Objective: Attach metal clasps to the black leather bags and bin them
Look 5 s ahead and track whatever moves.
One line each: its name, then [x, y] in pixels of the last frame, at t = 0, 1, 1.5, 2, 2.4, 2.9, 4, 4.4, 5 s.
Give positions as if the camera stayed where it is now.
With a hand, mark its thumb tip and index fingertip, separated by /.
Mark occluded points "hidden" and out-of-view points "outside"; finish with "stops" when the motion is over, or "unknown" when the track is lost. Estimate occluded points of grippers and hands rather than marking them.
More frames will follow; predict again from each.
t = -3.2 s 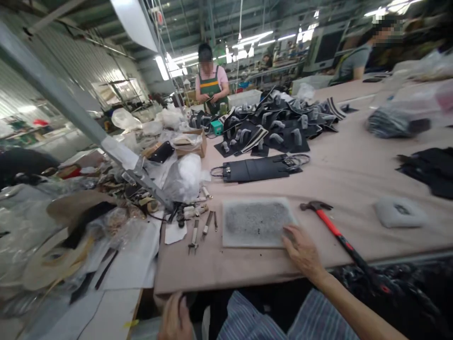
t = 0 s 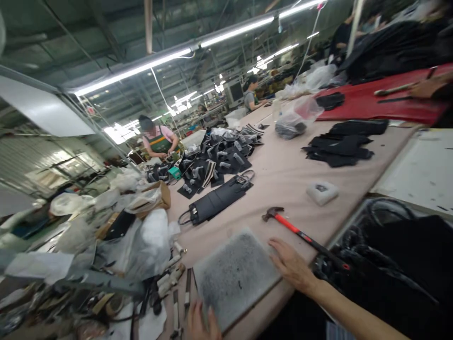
black leather bag panel with handles: [216, 201] [218, 200] [226, 232] [234, 245] [229, 246] [225, 245] [225, 250] stops
wide two-pronged metal punch: [176, 314] [176, 314] [176, 314] [176, 314] [176, 314] [176, 314] [176, 314] [164, 321] [213, 278]
right hand: [272, 257]/[267, 245] [264, 260]/[261, 242] [263, 260]/[262, 244] [264, 259]/[260, 246] [249, 259]/[242, 246] [240, 259]/[235, 246] [248, 260]/[238, 252] [254, 271]/[242, 261] [260, 279]/[246, 270]

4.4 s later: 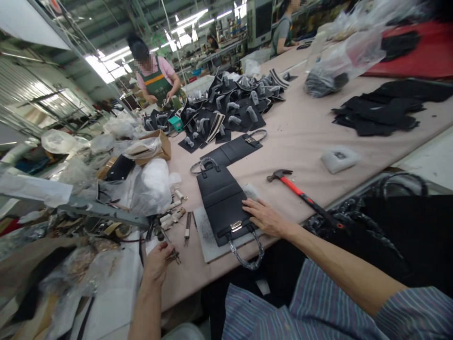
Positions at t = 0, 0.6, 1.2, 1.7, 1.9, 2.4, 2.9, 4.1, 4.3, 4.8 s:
wide two-pronged metal punch: [167, 245] [214, 220] [236, 219] [235, 222] [236, 219] [234, 219] [235, 220] [235, 217] [236, 217] [238, 219]
left hand: [177, 242]/[172, 243] [221, 221]/[214, 218] [245, 219]/[241, 216] [246, 220]/[243, 216] [247, 218]/[244, 215] [245, 216]/[242, 215] [244, 217]/[242, 214] [247, 217]/[245, 214] stops
right hand: [252, 219]/[241, 210] [257, 225]/[244, 217] [261, 226]/[254, 211] [262, 226]/[256, 210] [262, 225]/[255, 210] [262, 224]/[255, 209] [259, 224]/[253, 208] [263, 224]/[257, 211] [265, 224]/[262, 216] [268, 223]/[264, 217]

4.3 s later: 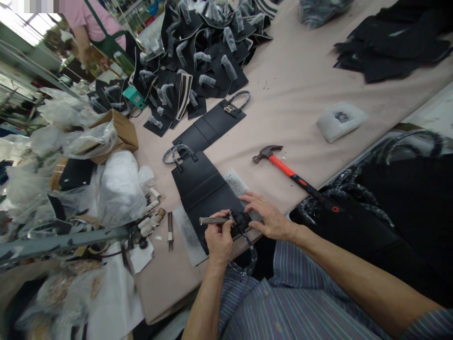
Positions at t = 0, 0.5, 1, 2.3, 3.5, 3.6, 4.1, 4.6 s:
red and black claw hammer: [293, 176] [293, 176] [293, 176] [289, 185] [397, 195] [295, 228] [283, 186] [286, 189]
wide two-pronged metal punch: [216, 220] [219, 222] [228, 224] [231, 222] [233, 219] [236, 222] [229, 224] [204, 220]
left hand: [228, 220]/[227, 216] [230, 220]/[228, 216] [236, 221]/[236, 218] [236, 225]/[238, 217] [237, 226]/[240, 221] [237, 226]/[240, 221] [236, 230]/[230, 214] [212, 217]/[213, 214]
right hand: [249, 223]/[245, 215] [254, 221]/[248, 217] [255, 221]/[248, 216] [279, 186]/[282, 192] [326, 248]/[339, 249] [304, 249]/[323, 251] [276, 188]/[274, 184] [249, 226]/[233, 213]

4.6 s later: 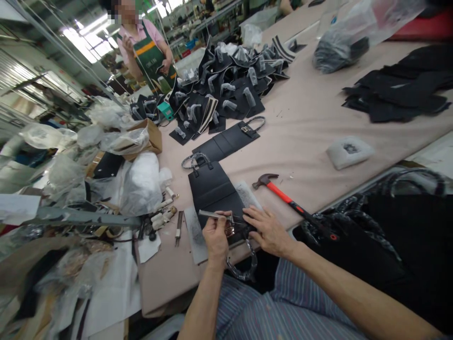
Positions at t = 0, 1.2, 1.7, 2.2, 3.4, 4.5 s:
wide two-pronged metal punch: [216, 216] [189, 247] [191, 246] [189, 242] [196, 253] [199, 248]
left hand: [223, 214]/[224, 213] [196, 246]/[197, 243] [198, 245]/[199, 242] [197, 242]/[198, 239] [203, 250]/[202, 245] [206, 246]/[205, 242]

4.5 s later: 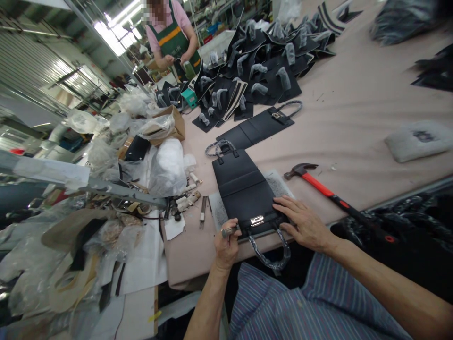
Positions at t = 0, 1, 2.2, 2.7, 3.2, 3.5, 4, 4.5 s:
red and black claw hammer: [333, 196] [323, 218] hidden hidden hidden [346, 194] stops
wide two-pronged metal punch: [229, 231] [234, 225] hidden hidden [220, 220] [244, 236] [184, 220] [190, 223]
right hand: [282, 222]/[273, 207] [307, 210]/[316, 214] unknown

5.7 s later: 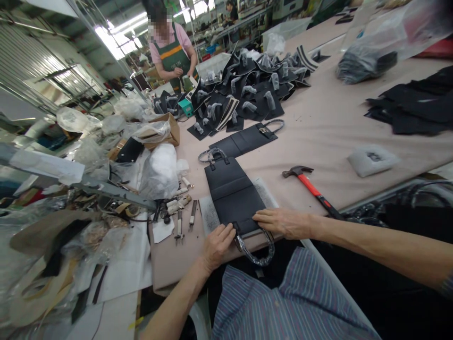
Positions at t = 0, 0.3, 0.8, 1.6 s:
narrow flat metal punch: [193, 213] [193, 213] [193, 210] [220, 212]
left hand: [229, 239]/[237, 233] [224, 238]/[232, 229] [194, 217]/[191, 218] [229, 214]/[224, 210]

